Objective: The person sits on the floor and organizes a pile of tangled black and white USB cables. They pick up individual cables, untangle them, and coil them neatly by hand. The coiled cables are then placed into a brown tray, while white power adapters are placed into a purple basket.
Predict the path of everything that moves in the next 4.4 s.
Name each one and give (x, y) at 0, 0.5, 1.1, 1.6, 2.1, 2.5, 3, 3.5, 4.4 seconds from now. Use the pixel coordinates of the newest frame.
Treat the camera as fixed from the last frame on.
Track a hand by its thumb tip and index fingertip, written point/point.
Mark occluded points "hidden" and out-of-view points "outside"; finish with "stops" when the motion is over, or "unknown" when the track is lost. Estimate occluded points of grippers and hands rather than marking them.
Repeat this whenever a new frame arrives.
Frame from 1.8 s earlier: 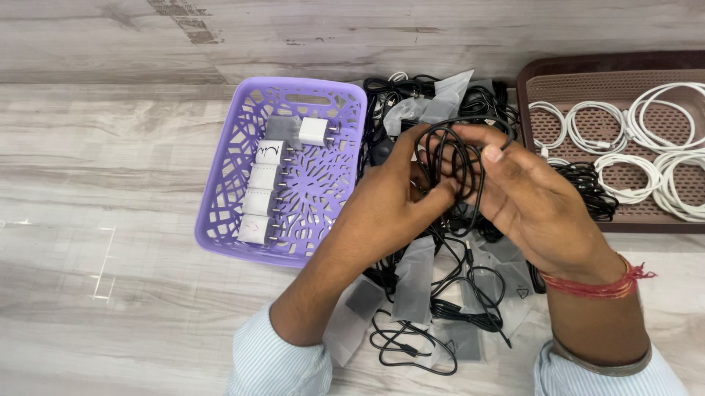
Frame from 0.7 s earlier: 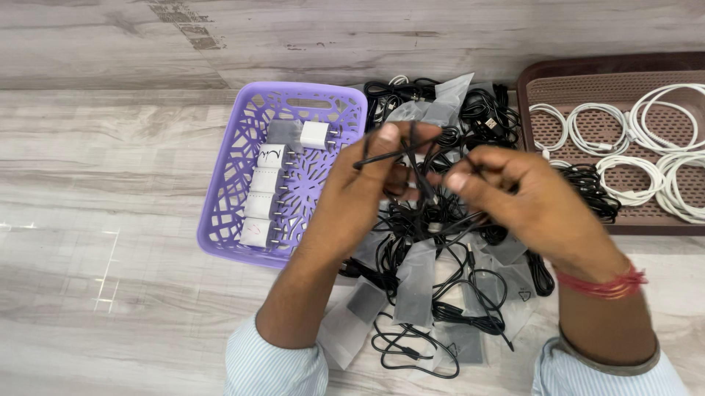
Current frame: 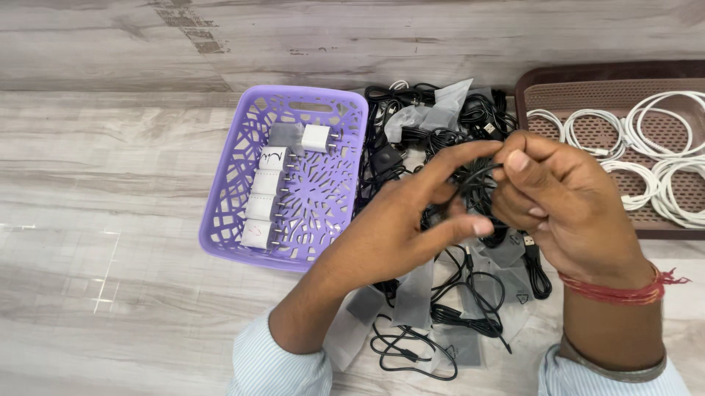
long black USB cable: (476, 178) (479, 121) (451, 185) (496, 133) (456, 150) (481, 146) (478, 189) (544, 207) (490, 203)
left hand: (477, 220)/(479, 158) (393, 162)/(384, 154) (449, 194)/(428, 184) (436, 164)/(422, 108) (414, 132)/(436, 152) (380, 103)/(371, 107) (476, 187)/(468, 200) (467, 202)/(458, 186) (479, 224)/(462, 217)
right hand: (531, 152)/(517, 177) outside (472, 186)/(457, 213) (589, 132)/(576, 179) (504, 155)/(496, 185) (529, 131)/(508, 155) (495, 139)/(466, 144) (593, 99)/(559, 134) (488, 145)/(482, 176)

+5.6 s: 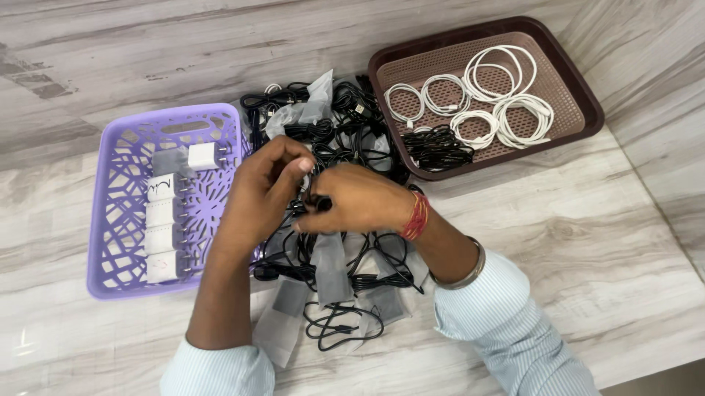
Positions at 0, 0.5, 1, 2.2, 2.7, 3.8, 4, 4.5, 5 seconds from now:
long black USB cable: (313, 198) (380, 147) (318, 176) (324, 164) (327, 170) (333, 177) (332, 171) (329, 170) (339, 167)
left hand: (310, 157)/(310, 159) (355, 173)/(351, 191) (299, 144)/(302, 135) (298, 138)/(330, 168) (324, 148)/(318, 162) (332, 185)/(325, 203) (322, 174)/(324, 194) (339, 192)/(324, 178) (321, 188)/(308, 214)
right hand: (302, 230)/(332, 217) (381, 90)/(377, 107) (305, 198)/(330, 203) (323, 153)/(312, 146) (327, 208)/(329, 202) (341, 169)/(336, 186) (344, 158)/(324, 166) (330, 150)/(318, 151) (371, 135)/(360, 140)

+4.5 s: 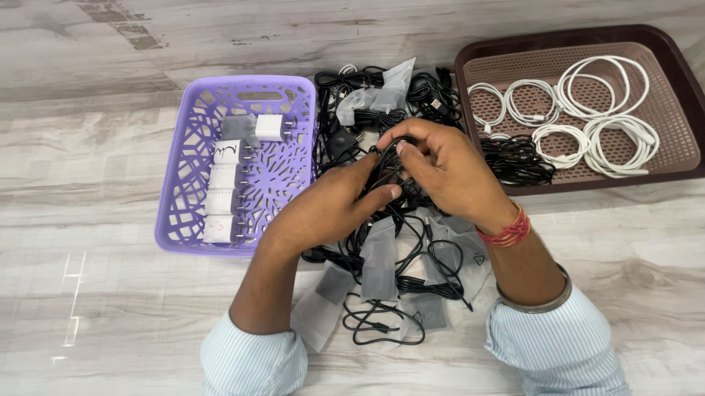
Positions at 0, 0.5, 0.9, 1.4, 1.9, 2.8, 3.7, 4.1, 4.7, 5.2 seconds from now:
long black USB cable: (390, 167) (403, 166) (358, 161) (416, 207) (377, 146) (399, 140) (389, 161) (379, 129) (394, 130) (401, 134)
left hand: (398, 191)/(381, 175) (382, 185)/(362, 209) (341, 140)/(329, 185) (411, 222)/(372, 242) (369, 161)/(373, 184) (392, 160)/(372, 158) (379, 161)/(371, 150) (363, 140)/(355, 131) (377, 143)/(368, 136) (384, 150)/(375, 144)
right hand: (394, 148)/(381, 146) (444, 136)/(430, 141) (389, 200)/(393, 199) (413, 180)/(413, 184) (431, 166)/(417, 164) (405, 181)/(411, 186) (411, 174)/(410, 165) (399, 167)/(384, 156) (411, 149)/(402, 134) (416, 154)/(407, 154)

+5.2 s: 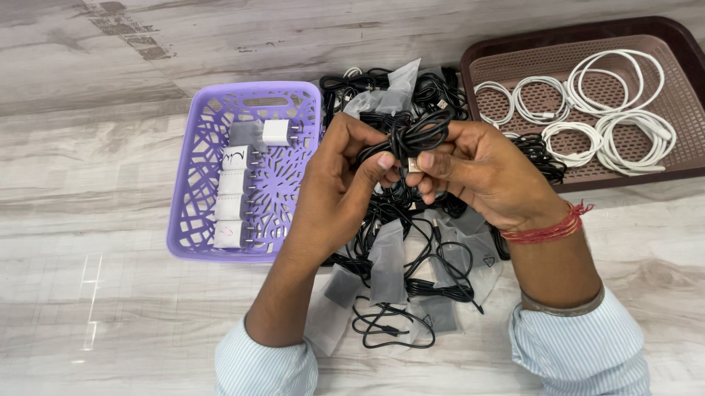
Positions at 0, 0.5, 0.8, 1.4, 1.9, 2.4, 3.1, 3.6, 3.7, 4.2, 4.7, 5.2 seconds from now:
long black USB cable: (408, 136) (404, 129) (393, 128) (406, 125) (408, 133) (379, 141) (414, 149) (568, 113) (568, 111) (538, 118) (528, 126) (521, 131)
left hand: (390, 153)/(381, 147) (402, 160)/(382, 142) (399, 161)/(380, 126) (402, 151)/(387, 106) (388, 160)/(393, 113) (395, 152)/(385, 135) (413, 158)/(409, 141) (510, 114)/(497, 108) (518, 107)/(511, 94) (515, 108)/(519, 107) (502, 120)/(506, 112) (488, 104)/(498, 87)
right hand: (422, 157)/(414, 157) (431, 140)/(414, 145) (422, 139)/(403, 158) (414, 139)/(404, 156) (422, 139)/(416, 155) (398, 167)/(398, 158) (413, 166)/(412, 133) (599, 105)/(600, 104) (591, 98)/(592, 96) (539, 123)/(529, 110) (530, 124)/(523, 114) (539, 115)/(531, 98)

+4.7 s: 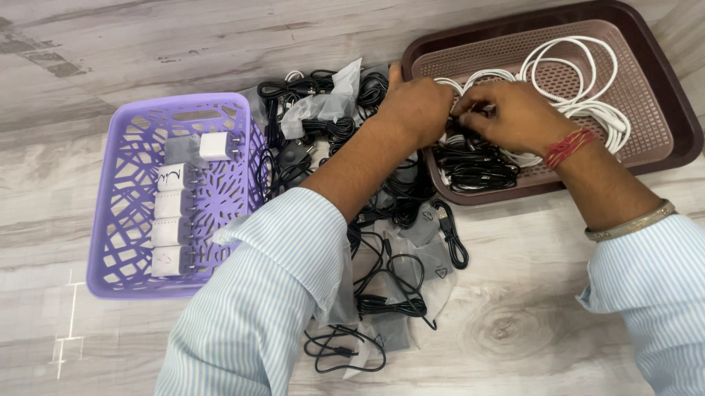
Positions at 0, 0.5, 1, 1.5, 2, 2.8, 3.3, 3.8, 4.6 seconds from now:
bundled black USB cable: hidden hidden hidden (326, 185) (330, 166) (401, 170) (500, 91) (443, 99) (453, 92)
loosely coiled black USB cable: hidden hidden hidden (310, 187) (328, 200) (360, 176) (336, 155) (367, 146) (375, 151)
left hand: (437, 115)/(442, 107) (414, 100)/(426, 80) (320, 213)/(302, 167) (293, 228)/(293, 203) (284, 227)/(289, 202) (346, 172)/(343, 155) (331, 150)/(316, 116) (371, 134)/(381, 117) (324, 121)/(387, 115)
right hand: (469, 119)/(461, 107) (474, 110)/(467, 90) (422, 132)/(422, 110) (308, 211)/(337, 172) (331, 180)/(345, 177) (411, 180)/(395, 178) (510, 102)/(510, 88) (444, 107)/(438, 98) (369, 177)/(379, 162)

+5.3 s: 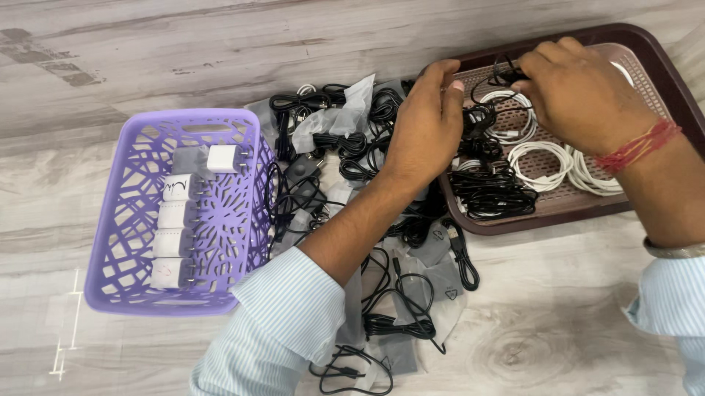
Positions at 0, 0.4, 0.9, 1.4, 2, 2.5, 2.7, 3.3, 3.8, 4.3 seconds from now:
loosely coiled black USB cable: (496, 79) (495, 97) (486, 114) (479, 113) (480, 112) (486, 110) (481, 108) (483, 108) (468, 121) (468, 121)
left hand: (458, 84)/(456, 63) (461, 105)/(477, 76) (472, 123)/(467, 127) (471, 138)/(465, 139) (499, 139)/(483, 98) (502, 143)/(484, 101) (500, 140)/(483, 100) (507, 136)/(486, 96) (436, 204)/(429, 180) (325, 266)/(316, 243)
right hand: (518, 89)/(528, 74) (491, 115)/(493, 64) (505, 108)/(495, 95) (508, 113)/(495, 94) (506, 121)/(484, 105) (519, 113)/(514, 110) (502, 180)/(506, 182) (510, 179)/(505, 177) (490, 213)/(488, 204) (358, 309)/(372, 276)

